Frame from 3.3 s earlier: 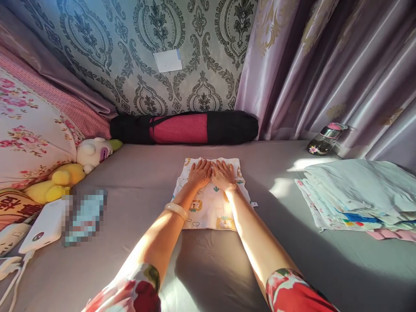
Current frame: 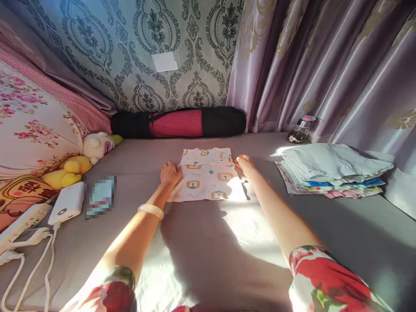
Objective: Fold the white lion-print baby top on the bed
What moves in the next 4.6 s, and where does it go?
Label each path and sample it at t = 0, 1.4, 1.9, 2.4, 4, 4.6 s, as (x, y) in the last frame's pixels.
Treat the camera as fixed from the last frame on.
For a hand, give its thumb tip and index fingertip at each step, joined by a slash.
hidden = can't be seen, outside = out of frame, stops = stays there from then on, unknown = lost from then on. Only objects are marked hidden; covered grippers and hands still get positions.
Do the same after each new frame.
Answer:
white lion-print baby top: (207, 176) (204, 177) (207, 165) (209, 159) stops
left hand: (179, 167)/(173, 166) (173, 202)/(179, 187) unknown
right hand: (237, 158)/(236, 154) (241, 192)/(234, 189) (237, 161)/(238, 166) (234, 150)/(234, 153) (234, 166)/(237, 169) (236, 169)/(237, 169)

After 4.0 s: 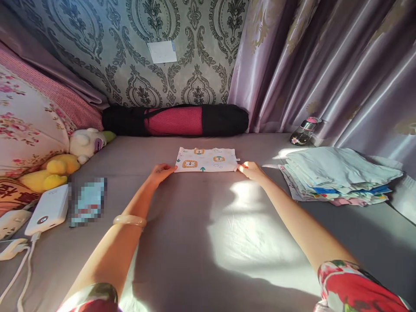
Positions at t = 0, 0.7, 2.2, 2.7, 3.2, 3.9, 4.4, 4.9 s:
right hand: (236, 169)/(238, 171) (238, 172)/(238, 171) (210, 159)/(210, 152) (218, 157)/(222, 151) (224, 156)/(230, 151) (218, 156)/(221, 151) (215, 156)/(216, 150) (215, 158)/(216, 152)

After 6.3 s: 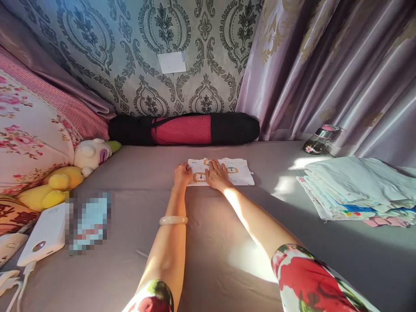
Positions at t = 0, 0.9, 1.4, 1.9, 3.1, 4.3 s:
left hand: (189, 168)/(189, 166) (183, 168)/(185, 164) (181, 167)/(183, 164) (178, 165)/(180, 164) (192, 164)/(195, 161) (204, 169)/(205, 165)
right hand: (207, 169)/(209, 161) (197, 168)/(199, 162) (196, 169)/(197, 162) (185, 171)/(186, 165) (201, 167)/(202, 160) (221, 169)/(223, 162)

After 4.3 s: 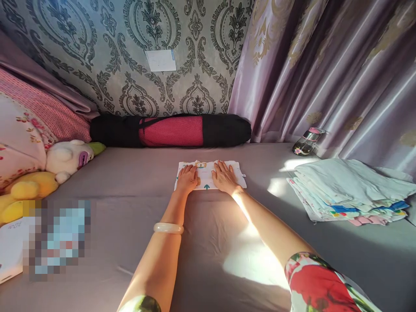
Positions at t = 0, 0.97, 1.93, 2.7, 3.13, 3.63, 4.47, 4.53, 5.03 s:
white lion-print baby top: (209, 175) (211, 175) (210, 175) (216, 168) (214, 178) stops
left hand: (195, 172)/(197, 167) (198, 172)/(197, 166) (190, 165)/(192, 163) (186, 167)/(193, 164) (184, 193)/(194, 189) (202, 180)/(200, 178) (209, 176)/(203, 171) (207, 176)/(201, 171) (196, 176)/(190, 171)
right hand: (213, 171)/(215, 164) (225, 170)/(228, 164) (229, 165)/(226, 161) (245, 166)/(237, 166) (246, 187)/(238, 188) (231, 180)/(225, 178) (216, 174)/(216, 168) (218, 173)/(218, 168) (231, 171)/(231, 165)

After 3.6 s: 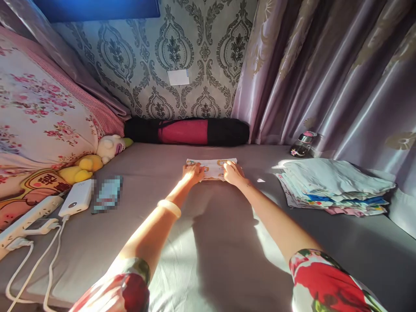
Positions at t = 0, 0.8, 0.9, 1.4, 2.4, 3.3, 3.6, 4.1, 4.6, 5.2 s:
left hand: (203, 168)/(201, 167) (209, 167)/(206, 164) (207, 167)/(203, 164) (199, 166)/(196, 163) (205, 166)/(203, 162) (201, 170)/(201, 167) (187, 171)/(187, 168) (182, 171)/(184, 168) stops
right hand: (226, 170)/(222, 170) (216, 166)/(216, 162) (218, 166)/(218, 162) (229, 165)/(230, 162) (220, 164)/(222, 160) (210, 167)/(211, 163) (209, 166)/(209, 163) (203, 167)/(204, 163) (193, 166)/(195, 162) (192, 166)/(193, 163)

